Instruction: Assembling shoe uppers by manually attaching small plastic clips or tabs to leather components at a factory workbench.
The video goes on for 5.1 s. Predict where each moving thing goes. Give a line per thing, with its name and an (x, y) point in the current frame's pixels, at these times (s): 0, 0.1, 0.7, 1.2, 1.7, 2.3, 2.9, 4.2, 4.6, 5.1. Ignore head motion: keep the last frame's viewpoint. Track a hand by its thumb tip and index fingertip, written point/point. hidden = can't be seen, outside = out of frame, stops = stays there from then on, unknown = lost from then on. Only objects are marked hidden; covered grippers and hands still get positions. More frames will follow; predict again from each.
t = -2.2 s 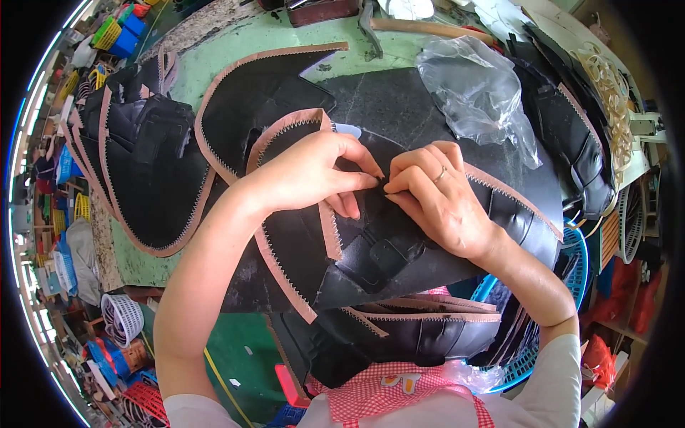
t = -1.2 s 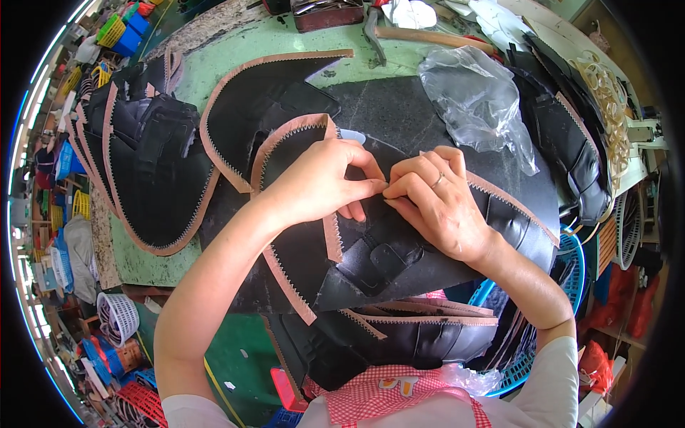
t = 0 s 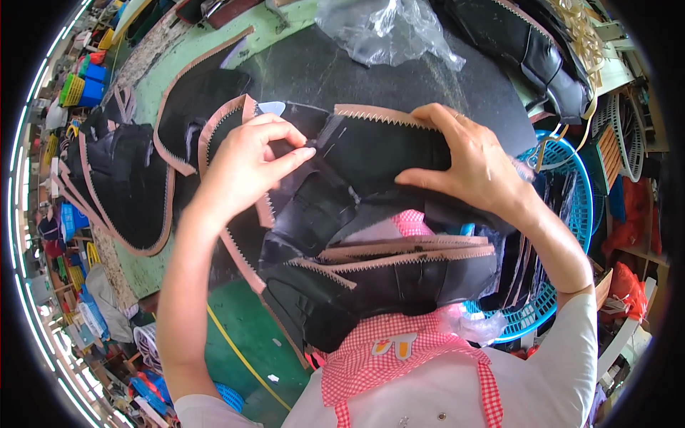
black shoe vamp with pink trim: (273, 187) (266, 237) hidden hidden hidden hidden hidden hidden hidden hidden
black leather side panel with pink trim: (412, 166) (390, 224) hidden hidden hidden hidden hidden hidden hidden hidden
stack of assembled black shoe uppers: (380, 284) (380, 284) (362, 279) (433, 356) (469, 406) outside hidden hidden hidden hidden
clear plastic bag: (385, 27) (385, 27) (385, 27) (385, 27) (385, 27) (385, 27) (385, 27) (396, 19) outside outside
left hand: (301, 163)/(291, 159) (289, 217)/(282, 210) (242, 262)/(261, 259) (347, 155)/(381, 169) (437, 151)/(484, 129) (421, 83)/(455, 88) (365, 172)/(409, 158) outside/(335, 10) unknown
right hand: (402, 187)/(416, 126) (392, 245)/(401, 180) (343, 289)/(327, 258) (406, 362)/(411, 297) (491, 412)/(492, 402) outside (540, 345)/(543, 339) (383, 6)/(378, 3) outside outside

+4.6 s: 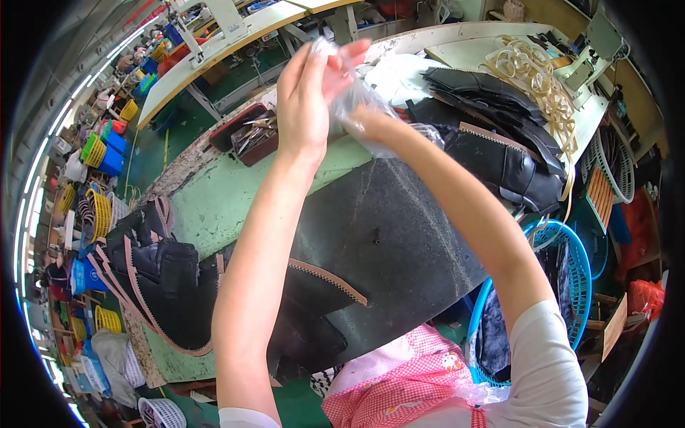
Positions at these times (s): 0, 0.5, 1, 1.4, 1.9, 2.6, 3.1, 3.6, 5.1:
clear plastic bag: (369, 107) (347, 124) (352, 161) (354, 174) stops
black shoe vamp with pink trim: (294, 316) (294, 316) (294, 316) (288, 313) (282, 318) (297, 316) (300, 314) (296, 314) (308, 306)
black leather side panel with pink trim: (498, 163) (498, 163) (498, 163) (498, 163) (498, 163) (498, 163) (498, 163) (498, 163) (481, 156)
handful of small black clips: hidden (339, 113) (370, 204) (377, 210) stops
small black clip: hidden hidden hidden hidden hidden hidden (364, 251) (340, 300) (346, 312)
left hand: (314, 44)/(338, 64) (276, 100)/(293, 113) (282, 223)/(287, 188) (324, 291)/(333, 274) (312, 292)/(300, 295) (322, 325)/(328, 312) (329, 317)/(328, 307) (329, 318)/(327, 309) (337, 311)/(337, 301)
right hand: (337, 136)/(340, 123) (327, 110)/(335, 106) (368, 214)/(372, 203) (386, 214)/(376, 202) (321, 290)/(319, 273) (341, 327)/(339, 317) (372, 257)/(366, 247) (346, 307)/(340, 297) (490, 163)/(493, 125)

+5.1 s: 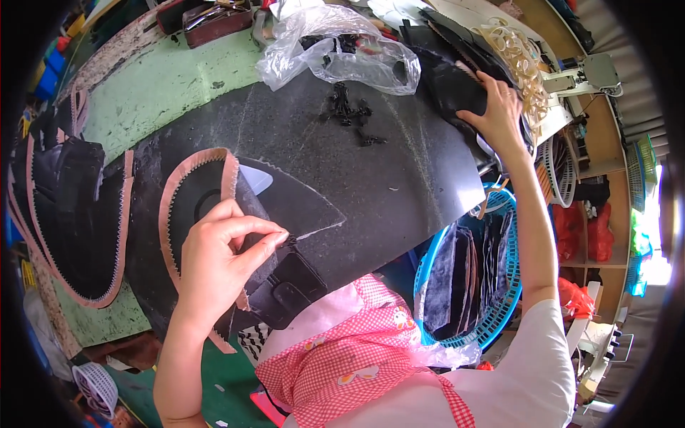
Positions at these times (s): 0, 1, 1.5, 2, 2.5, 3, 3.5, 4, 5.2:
black shoe vamp with pink trim: (241, 230) (235, 237) (235, 235) (234, 234) (236, 234) (236, 230) (233, 229) (234, 229) (220, 214)
black leather side panel with pink trim: (460, 96) (401, 211) (400, 206) (398, 205) (396, 205) (393, 192) (394, 190) (397, 193) (384, 185)
left hand: (278, 241)/(279, 226) (283, 251)/(284, 232) (283, 248)/(285, 235) (285, 247)/(284, 230) (285, 239)/(282, 228) (285, 230)/(277, 223) (285, 223)/(278, 214) (291, 225)/(281, 216) (267, 208)/(259, 196)
right hand: (464, 108)/(478, 74) (371, 231)/(360, 205) (364, 225)/(353, 200) (361, 226)/(354, 202) (359, 228)/(352, 201) (353, 225)/(325, 185) (317, 242)/(304, 228) (330, 249)/(319, 239) (301, 233)/(299, 218)

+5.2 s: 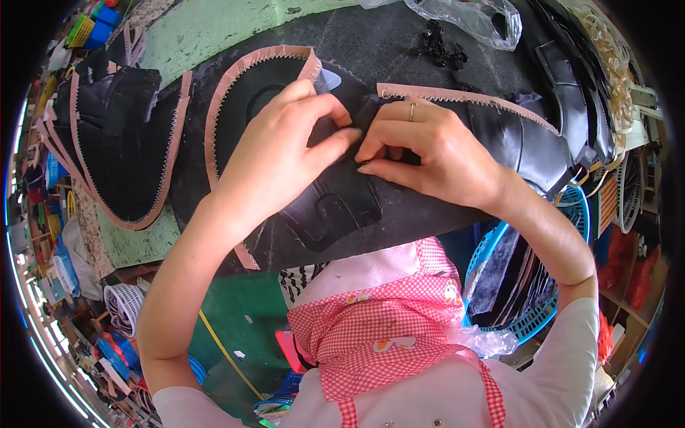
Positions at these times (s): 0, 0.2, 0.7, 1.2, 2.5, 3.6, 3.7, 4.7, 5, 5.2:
black shoe vamp with pink trim: (287, 144) (289, 143) (285, 149) (271, 172) (326, 280) stops
black leather side panel with pink trim: (476, 139) (477, 141) (437, 191) (420, 215) (422, 263) stops
stack of black vamps with pink trim: (120, 144) (120, 144) (120, 144) (120, 144) (143, 129) (167, 74) (167, 74) (161, 82) stops
black shoe vamp with pink trim: hidden hidden hidden hidden hidden hidden hidden (288, 111) (331, 123) (332, 126)
left hand: (340, 139)/(334, 125) (342, 139)/(332, 126) (333, 140)/(316, 134) (318, 171)/(301, 165) (75, 138)/(81, 126) (192, 106)/(172, 46) (185, 106)/(173, 48) (338, 208)/(339, 138) (354, 189)/(382, 112) (369, 177)/(399, 74)
right hand: (373, 173)/(375, 155) (370, 168)/(367, 146) (440, 190)/(457, 137) (415, 218)/(433, 173) (150, 120)/(148, 54) (228, 167)/(236, 161) (243, 175)/(250, 167) (442, 110)/(426, 118) (425, 128)/(435, 109) (418, 127)/(422, 101)

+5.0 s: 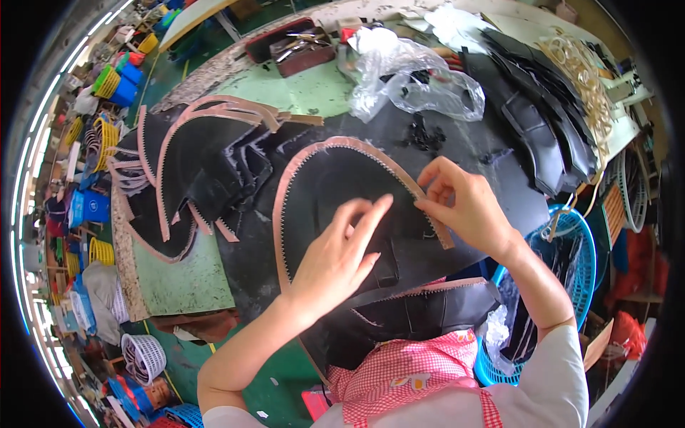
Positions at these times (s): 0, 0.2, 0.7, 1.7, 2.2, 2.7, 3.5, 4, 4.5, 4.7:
black leather side panel with pink trim: (527, 123) (527, 123) (527, 123) (527, 123) (527, 123) (527, 123) (527, 123) (527, 123) (513, 124) (471, 190)
small black clip: hidden hidden hidden (439, 161) (398, 216) (400, 212) (386, 215) (387, 226) (389, 230) (388, 233)
left hand: (370, 256)/(383, 198) (380, 246)/(392, 167) (381, 230)/(377, 219) (380, 237)/(383, 227) (382, 231)/(380, 222) (383, 233)/(380, 216) (381, 231)/(370, 202) (376, 227)/(386, 218) (375, 230)/(379, 221) (378, 226)/(379, 221)
right hand: (417, 203)/(423, 187) (409, 205)/(409, 186) (428, 215)/(423, 206) (453, 167)/(449, 152) (403, 219)/(399, 206) (403, 221)/(404, 209) (393, 219)/(398, 209) (468, 173)/(466, 162) (556, 184)/(545, 149) (527, 234)/(509, 201)

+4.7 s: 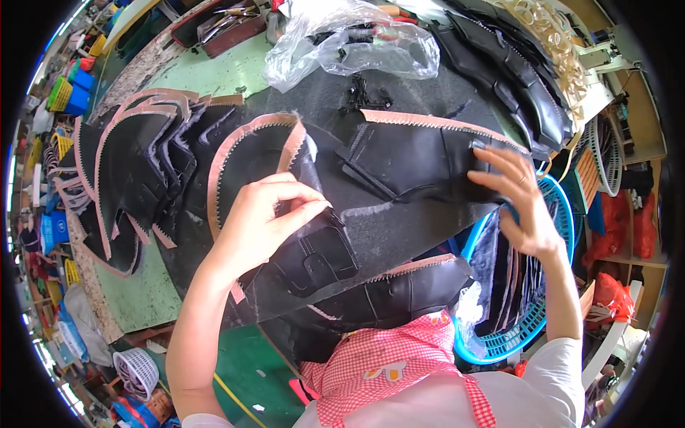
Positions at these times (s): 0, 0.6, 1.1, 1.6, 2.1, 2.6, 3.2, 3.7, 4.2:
black leather side panel with pink trim: (428, 158) (438, 199) (438, 191) (435, 190) (434, 191) (441, 196) (447, 207) (448, 204) (440, 198)
left hand: (320, 209)/(321, 203) (326, 223)/(332, 210) (318, 224)/(334, 209) (320, 225)/(328, 208) (326, 219)/(326, 208) (329, 200)/(322, 198) (317, 191)/(315, 191) (333, 234)/(331, 191) (323, 199)/(330, 191)
right hand: (499, 205)/(475, 169) (411, 217)/(407, 186) (400, 220)/(394, 195) (389, 218)/(384, 192) (385, 218)/(383, 192) (372, 224)/(338, 203) (364, 241)/(361, 228) (360, 230)/(352, 217) (351, 209)/(349, 199)

